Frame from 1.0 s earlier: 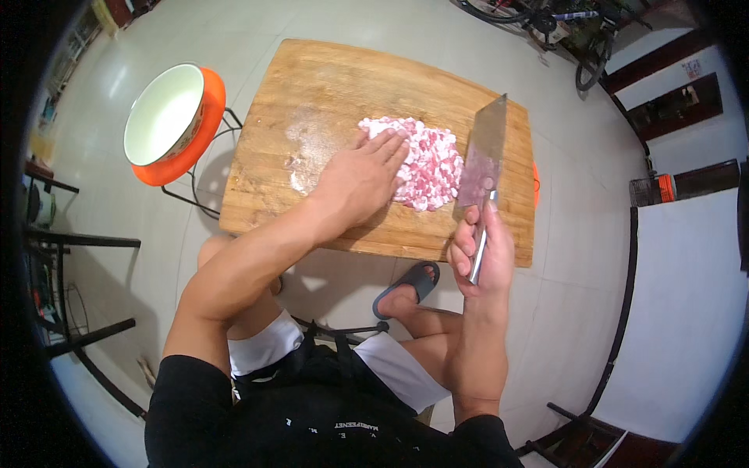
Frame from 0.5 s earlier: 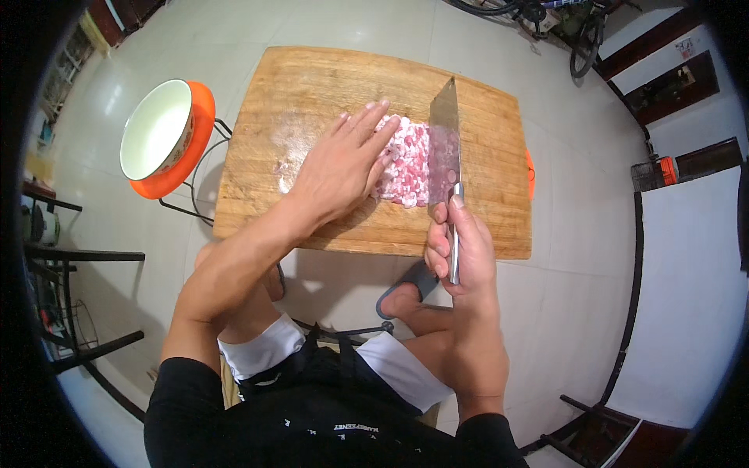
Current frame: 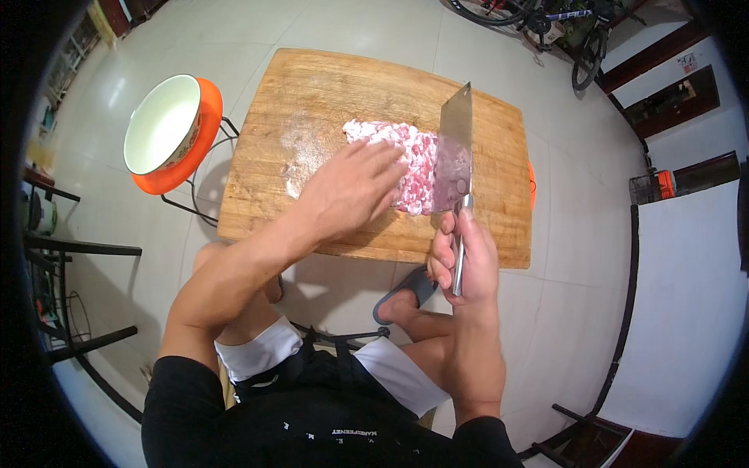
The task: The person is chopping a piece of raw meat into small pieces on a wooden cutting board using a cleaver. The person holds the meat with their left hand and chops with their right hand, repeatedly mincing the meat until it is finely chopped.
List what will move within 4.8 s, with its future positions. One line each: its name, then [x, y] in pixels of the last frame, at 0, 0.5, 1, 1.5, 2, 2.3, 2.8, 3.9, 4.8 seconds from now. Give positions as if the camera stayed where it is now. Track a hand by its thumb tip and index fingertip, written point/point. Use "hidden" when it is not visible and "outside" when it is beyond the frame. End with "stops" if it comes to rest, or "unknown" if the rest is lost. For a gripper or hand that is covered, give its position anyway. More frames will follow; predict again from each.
steel cleaver: [456, 164] [433, 165] [445, 160] [441, 168] [470, 161] [461, 163] [437, 166] [435, 160] [418, 167]
left hand: [389, 196]/[400, 161] [369, 198]/[378, 174] [373, 199]/[376, 181] [391, 230]/[398, 214] [353, 175]/[355, 163] stops
right hand: [466, 208]/[446, 227] [451, 203]/[430, 221] [459, 209]/[438, 228] [455, 205]/[437, 224] [481, 205]/[459, 222] [472, 206]/[451, 222] [455, 205]/[434, 223] [452, 207]/[430, 225] [440, 212]/[418, 231]

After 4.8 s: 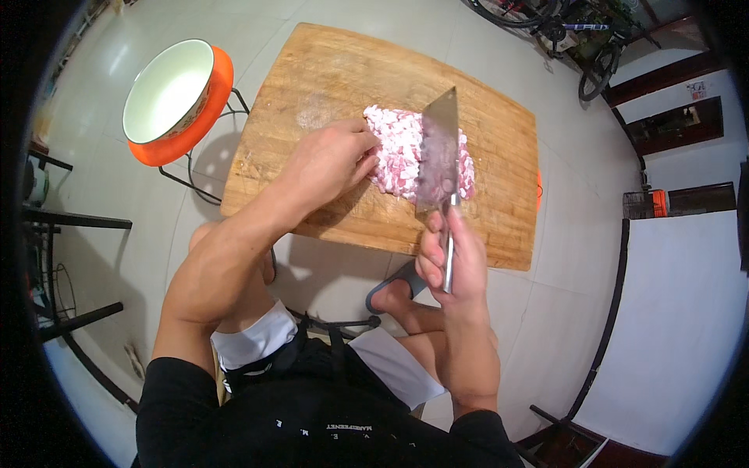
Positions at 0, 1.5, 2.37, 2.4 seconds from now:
steel cleaver: [440, 163] [463, 155] stops

